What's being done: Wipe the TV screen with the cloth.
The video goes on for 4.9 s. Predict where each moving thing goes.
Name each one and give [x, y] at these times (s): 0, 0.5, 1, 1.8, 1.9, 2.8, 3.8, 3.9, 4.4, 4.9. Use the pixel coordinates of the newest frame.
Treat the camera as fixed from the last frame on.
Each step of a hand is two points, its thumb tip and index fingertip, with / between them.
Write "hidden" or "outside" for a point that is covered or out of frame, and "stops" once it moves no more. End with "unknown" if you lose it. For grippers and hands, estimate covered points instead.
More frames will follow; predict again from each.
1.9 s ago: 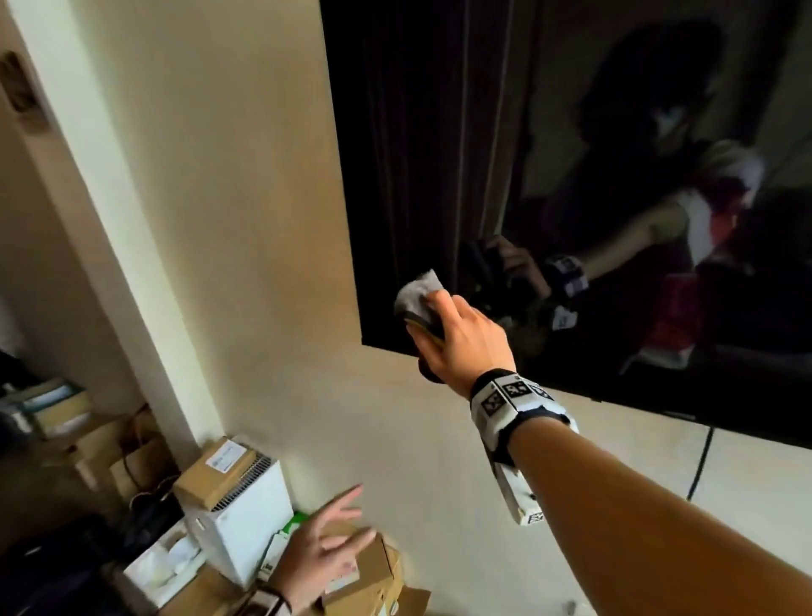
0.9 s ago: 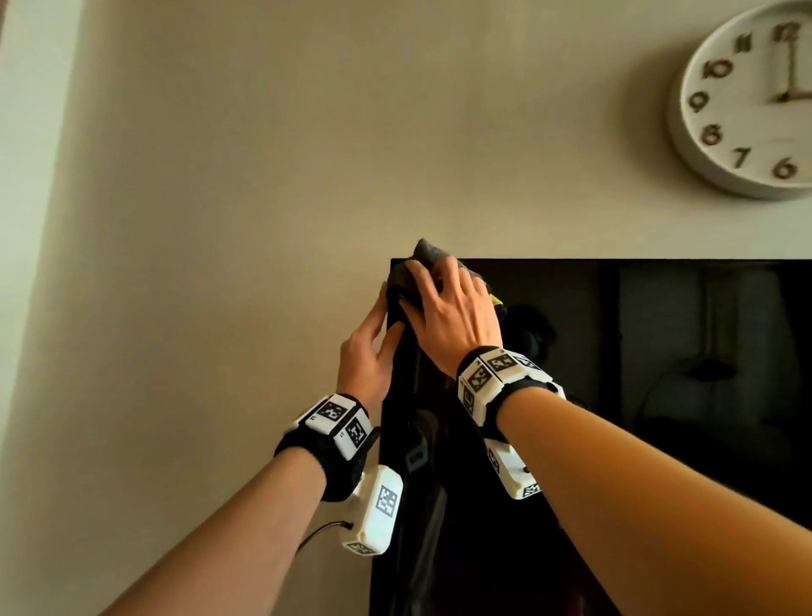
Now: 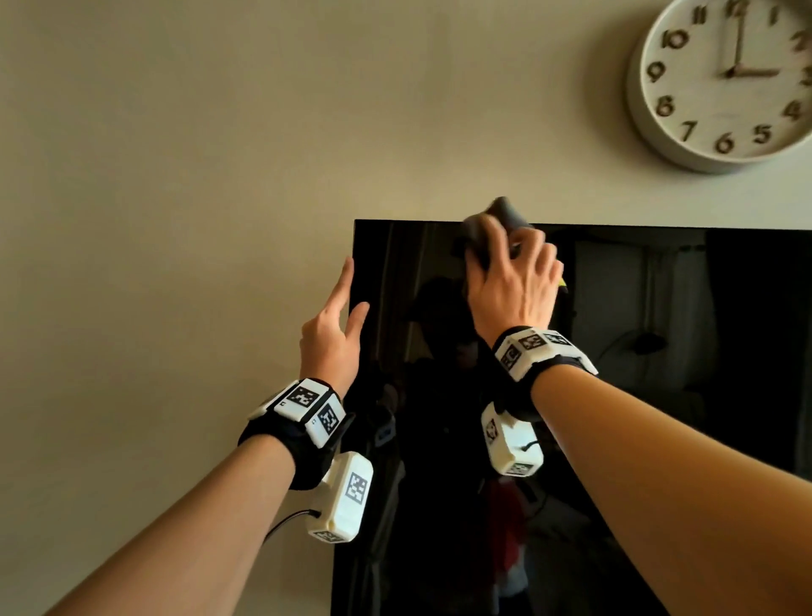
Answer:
gray cleaning cloth: [504, 231] [543, 261] [537, 278] [686, 244] [669, 255] [763, 265] outside outside outside outside
left hand: [360, 301]/[345, 257] [507, 360]/[449, 268] [504, 359]/[446, 271] [643, 374]/[563, 270] [645, 374]/[564, 271] [697, 371]/[623, 260] [810, 389]/[719, 269] [811, 389]/[718, 270] outside outside
right hand: [464, 255]/[477, 226] [528, 281]/[533, 246] [515, 303]/[516, 266] [650, 268]/[659, 231] [647, 279]/[652, 242] [733, 299]/[731, 260] outside outside outside outside

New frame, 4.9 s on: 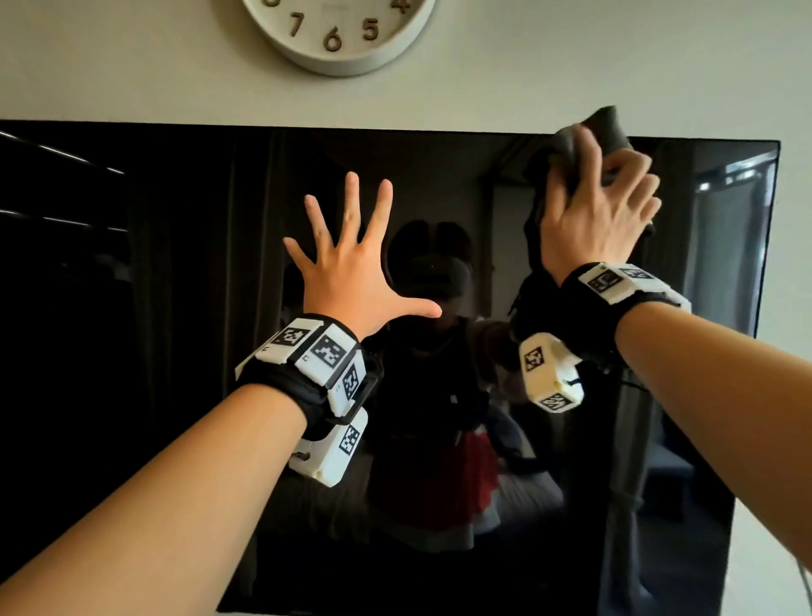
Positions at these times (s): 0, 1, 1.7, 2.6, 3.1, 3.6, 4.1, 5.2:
gray cleaning cloth: [591, 147] [697, 158] [733, 180] [712, 324] [696, 317] [673, 310] [638, 307] [497, 303]
left hand: [445, 311]/[384, 185] [582, 308]/[513, 176] [581, 308]/[517, 185] [616, 389]/[582, 256] [616, 389]/[581, 258] [520, 417]/[491, 287] [522, 417]/[489, 289] [419, 419]/[369, 292]
right hand: [544, 175]/[564, 137] [651, 186]/[672, 148] [692, 200]/[712, 166] [668, 342]/[693, 308] [656, 335]/[673, 300] [613, 332]/[640, 300] [606, 327]/[623, 292] [458, 327]/[478, 291]

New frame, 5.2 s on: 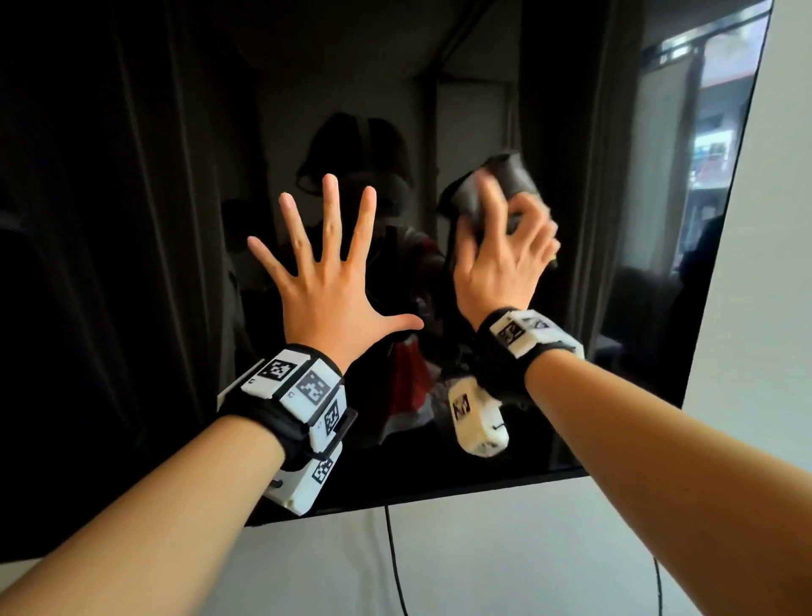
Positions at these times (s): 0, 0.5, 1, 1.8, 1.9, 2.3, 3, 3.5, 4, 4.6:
gray cleaning cloth: [499, 193] [492, 186] [361, 196] [355, 184] [291, 215] [204, 220] [182, 201] [110, 223] [45, 229] outside
left hand: [429, 322]/[363, 193] [422, 318]/[361, 194] [303, 330]/[231, 208] [259, 343]/[184, 216] [228, 344]/[150, 216] [139, 353]/[44, 234] [140, 350]/[43, 235] [25, 351]/outside [21, 346]/outside outside
right hand: [459, 225]/[478, 183] [463, 213]/[477, 172] [337, 226]/[343, 179] [313, 217]/[333, 173] [262, 252]/[268, 203] [175, 258]/[175, 208] [151, 240]/[161, 192] [85, 260]/[85, 209] [22, 266]/[23, 216] outside

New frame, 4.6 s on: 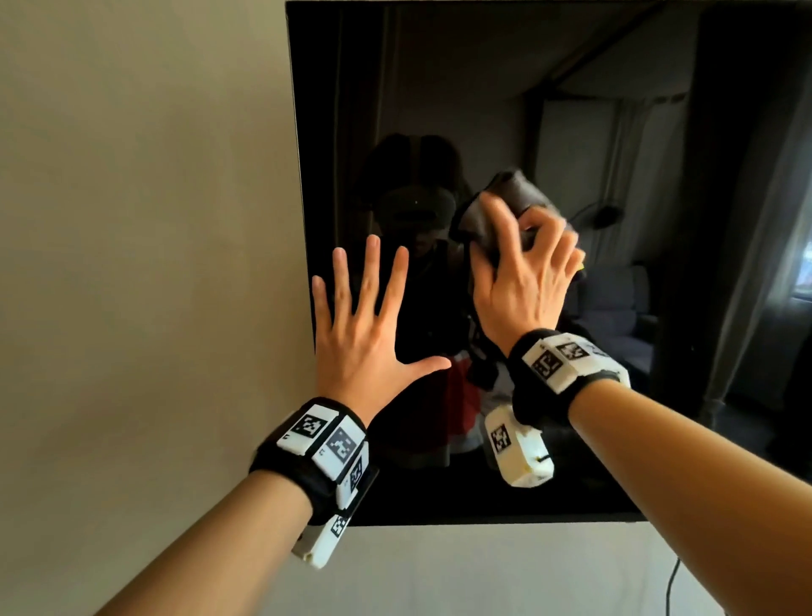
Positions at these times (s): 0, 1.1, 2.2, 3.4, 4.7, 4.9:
gray cleaning cloth: [513, 212] [430, 293] [370, 368] [370, 415] [444, 325] [446, 343]
left hand: [450, 360]/[393, 258] [408, 367]/[348, 280] [318, 409]/[312, 367] [318, 473]/[322, 429] [460, 486]/[393, 410] [457, 484]/[395, 409]
right hand: [472, 252]/[485, 209] [406, 328]/[402, 281] [363, 394]/[333, 355] [360, 456]/[336, 420] [423, 363]/[418, 319] [433, 374]/[416, 335]

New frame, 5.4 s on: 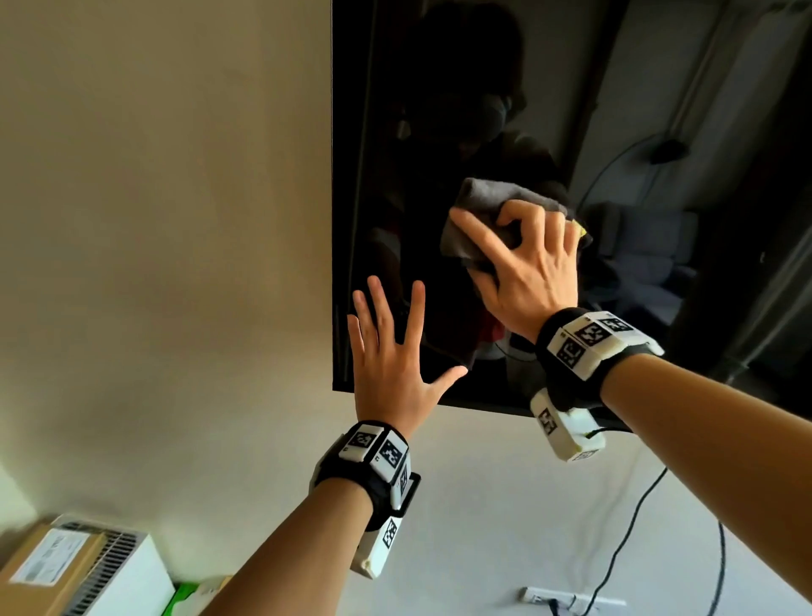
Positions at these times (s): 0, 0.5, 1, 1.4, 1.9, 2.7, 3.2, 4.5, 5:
gray cleaning cloth: [497, 216] [568, 184] [616, 227] [713, 208] outside outside outside outside outside
left hand: [465, 368]/[411, 286] [535, 343]/[457, 255] [532, 341]/[453, 258] [670, 336]/[586, 229] [671, 334]/[585, 237] [757, 354]/[714, 240] [757, 352]/[698, 246] outside outside
right hand: [475, 251]/[472, 199] [532, 219]/[542, 167] [571, 268]/[587, 216] [682, 238]/[703, 185] [790, 219]/outside outside outside outside outside

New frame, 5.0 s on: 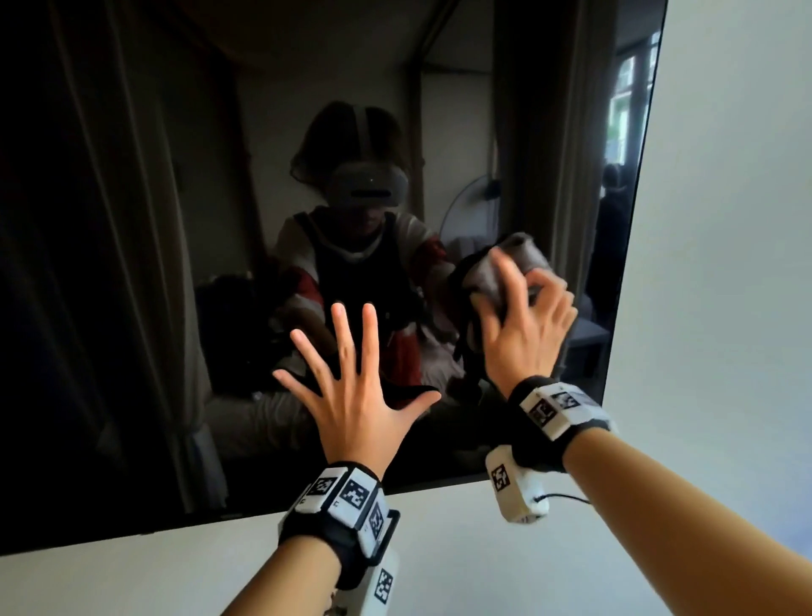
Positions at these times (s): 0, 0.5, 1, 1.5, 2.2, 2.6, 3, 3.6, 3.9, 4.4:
gray cleaning cloth: [510, 273] [573, 262] [571, 366] [566, 406] [468, 426] [448, 420] [442, 421] [343, 441] [283, 455] [205, 436]
left hand: [442, 394]/[364, 310] [437, 394]/[361, 316] [449, 409]/[392, 328] [465, 433]/[423, 352] [361, 457]/[338, 368] [335, 462]/[304, 373] [314, 474]/[289, 383] [243, 491]/[216, 404] [229, 499]/[206, 411] [93, 513]/[42, 419]
right hand: [485, 290]/[507, 251] [545, 277]/[570, 244] [541, 382]/[566, 351] [542, 416]/[565, 389] [445, 436]/[470, 406] [423, 429]/[453, 404] [413, 424]/[445, 405] [318, 452]/[348, 423] [254, 470]/[280, 435] [169, 461]/[194, 426]

